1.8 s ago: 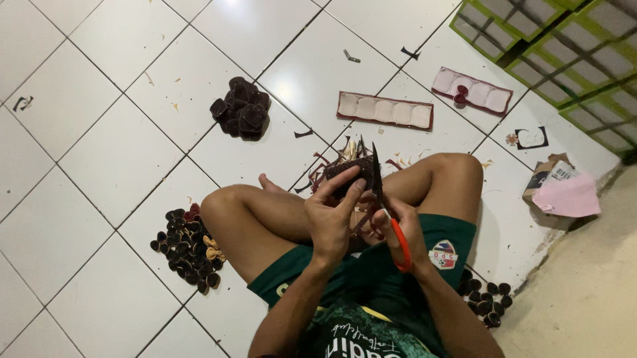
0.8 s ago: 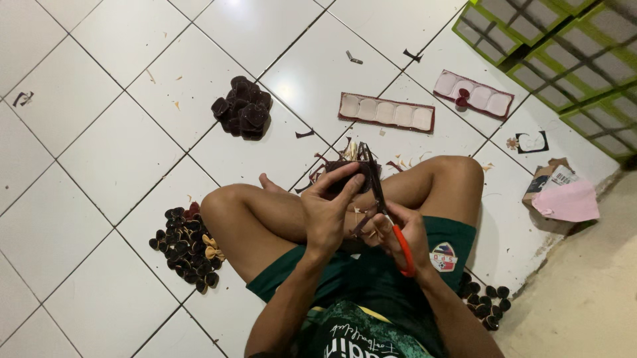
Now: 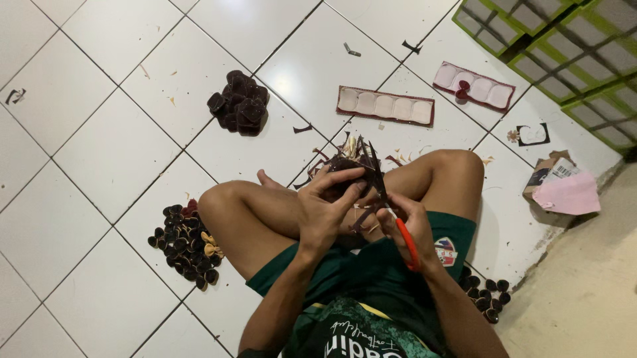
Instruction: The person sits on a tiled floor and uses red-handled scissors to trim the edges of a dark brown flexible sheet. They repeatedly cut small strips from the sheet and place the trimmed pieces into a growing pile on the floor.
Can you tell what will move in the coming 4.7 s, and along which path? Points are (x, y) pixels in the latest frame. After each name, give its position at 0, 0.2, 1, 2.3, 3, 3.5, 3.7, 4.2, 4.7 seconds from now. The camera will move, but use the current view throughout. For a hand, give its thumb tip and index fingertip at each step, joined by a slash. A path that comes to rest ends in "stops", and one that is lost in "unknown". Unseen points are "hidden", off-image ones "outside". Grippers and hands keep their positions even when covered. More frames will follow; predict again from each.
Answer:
left hand: (361, 184)/(362, 168) (361, 185)/(359, 167) (354, 182)/(355, 164) (357, 189)/(361, 175) (348, 189)/(359, 177) (349, 175)/(345, 159) (351, 176)/(346, 160) (357, 184)/(353, 166) (363, 190)/(361, 172)
right hand: (380, 214)/(370, 204) (382, 212)/(371, 210) (377, 218)/(366, 204) (379, 216)/(368, 205) (376, 219)/(373, 218) (366, 212)/(363, 213) (368, 214)/(358, 204) (372, 213)/(363, 207) (377, 211)/(366, 203)

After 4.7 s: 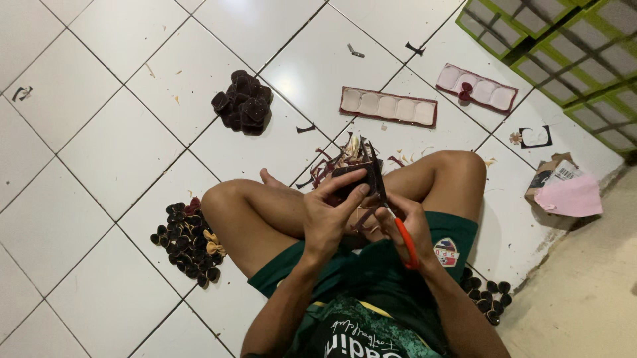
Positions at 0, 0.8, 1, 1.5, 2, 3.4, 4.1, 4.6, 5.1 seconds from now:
red-handled scissors: (389, 210) (393, 213) (392, 213) (392, 215) (407, 208) (406, 195) (395, 210) (402, 217) (405, 212)
small dark brown sheet piece: (354, 183) (352, 181) (350, 179) (347, 171) (312, 155) (248, 100) stops
small dark brown sheet piece: (373, 167) (373, 167) (373, 167) (373, 167) (373, 167) (374, 154) (379, 145) (382, 154) (387, 165)
left hand: (365, 189)/(363, 171) (360, 192)/(350, 150) (355, 191)/(332, 136) (349, 183)/(347, 146) (313, 163)/(302, 126) (369, 162)/(367, 153) (369, 162)/(367, 143) (375, 172)/(374, 152) (384, 184)/(385, 162)
right hand: (379, 211)/(368, 203) (382, 215)/(372, 210) (380, 216)/(372, 212) (378, 219)/(377, 220) (397, 207)/(392, 215) (395, 190)/(393, 189) (387, 212)/(378, 205) (391, 215)/(380, 214) (399, 213)/(386, 210)

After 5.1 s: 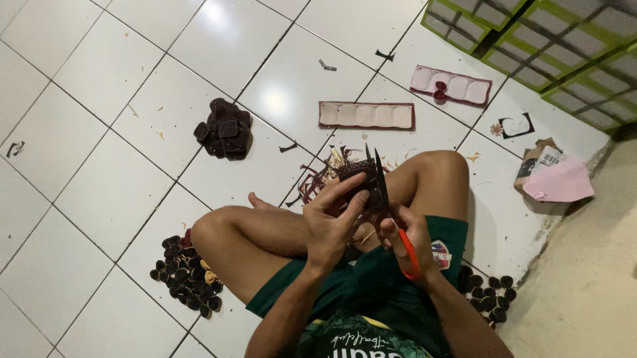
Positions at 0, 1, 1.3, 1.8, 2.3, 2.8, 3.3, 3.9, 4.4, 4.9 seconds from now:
small dark brown sheet piece: (357, 183) (357, 188) (350, 188) (339, 176) (345, 186) (348, 192) (349, 199) (344, 196) (337, 183) (341, 185)
left hand: (365, 197)/(364, 175) (357, 200)/(366, 182) (351, 200)/(363, 186) (353, 183)/(348, 167) (359, 192)/(355, 174) (364, 197)/(364, 179) (365, 206)/(366, 191) (358, 204)/(363, 187) (354, 187)/(346, 169) (358, 194)/(349, 175)
right hand: (386, 223)/(375, 220) (386, 226)/(377, 221) (383, 228)/(379, 227) (367, 218)/(365, 219) (375, 221)/(368, 218) (376, 224)/(371, 217) (381, 223)/(374, 215) (380, 225)/(375, 224) (369, 223)/(367, 220) (374, 223)/(366, 207)

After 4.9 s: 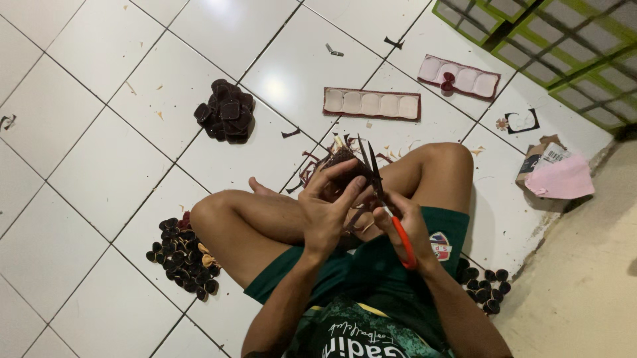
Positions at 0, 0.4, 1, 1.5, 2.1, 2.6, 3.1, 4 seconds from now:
small dark brown sheet piece: (347, 171) (344, 168) (347, 168) (351, 179) (354, 183) (348, 179) (348, 170) (348, 178)
left hand: (361, 183)/(353, 163) (356, 182)/(356, 165) (359, 184)/(359, 165) (352, 186)/(358, 171) (356, 190)/(364, 175) (345, 189)/(358, 178) (358, 177)/(349, 160) (360, 187)/(357, 167)
right hand: (376, 212)/(368, 197) (375, 216)/(371, 211) (377, 217)/(375, 223) (379, 217)/(370, 201) (380, 214)/(370, 206) (377, 217)/(378, 218) (366, 209)/(362, 202) (374, 214)/(371, 210)

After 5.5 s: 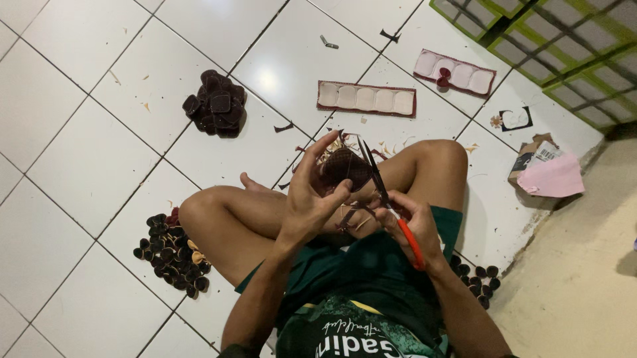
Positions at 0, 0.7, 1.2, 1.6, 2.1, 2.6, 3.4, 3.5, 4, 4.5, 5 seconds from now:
red-handled scissors: (393, 212) (399, 205) (412, 193) (408, 210) (389, 201) (370, 200) (374, 201) (374, 201) (378, 200) (378, 205) (385, 209)
small dark brown sheet piece: (346, 171) (282, 137) hidden hidden hidden hidden hidden hidden hidden hidden hidden
long brown sheet with pale underside: (366, 98) (366, 98) (366, 98) (368, 97) (355, 108) (360, 146) (365, 157) (365, 157) (365, 157) (361, 149) (361, 149)
left hand: (349, 181)/(334, 131) (285, 146)/(265, 112) (288, 119)/(278, 100) (337, 90)/(318, 69) (329, 125)/(339, 114) (344, 158)/(341, 147) (354, 176)/(352, 162) (355, 174)/(352, 160) (356, 175)/(354, 161) (347, 182)/(352, 170) (351, 187)/(356, 174)
right hand: (378, 214)/(372, 208) (391, 205)/(385, 212) (407, 187)/(396, 196) (400, 207)/(393, 216) (384, 202)/(373, 209) (365, 199)/(354, 202) (365, 197)/(368, 216) (365, 197)/(364, 212) (372, 195)/(369, 213) (365, 204)/(362, 198) (370, 208)/(365, 205)

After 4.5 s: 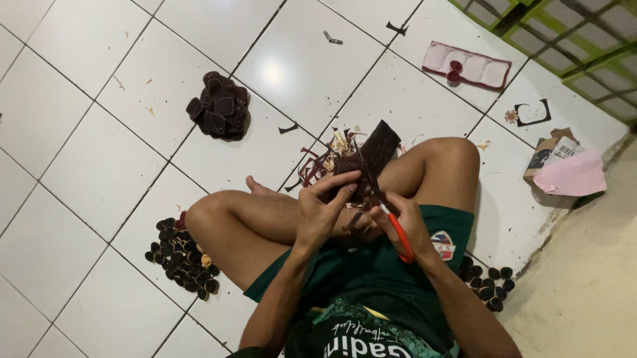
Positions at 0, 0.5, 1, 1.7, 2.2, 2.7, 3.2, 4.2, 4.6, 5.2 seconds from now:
small dark brown sheet piece: (348, 177) (351, 187) (346, 185) (344, 176) (342, 178) (348, 170) (347, 178) (345, 177) (339, 168) (340, 160)
left hand: (353, 187)/(358, 174) (357, 193)/(362, 179) (348, 189)/(360, 174) (358, 177)/(351, 160) (359, 181)/(353, 161) (350, 172)/(345, 154) (360, 181)/(355, 162) (361, 182)/(347, 152) (353, 180)/(319, 137) (347, 175)/(335, 142)
right hand: (371, 209)/(369, 201) (377, 213)/(372, 208) (378, 214)/(378, 217) (370, 213)/(360, 199) (375, 211)/(370, 212) (372, 208)/(370, 214) (376, 212)/(365, 197) (381, 212)/(377, 212) (378, 212)/(375, 212) (379, 217)/(378, 218)

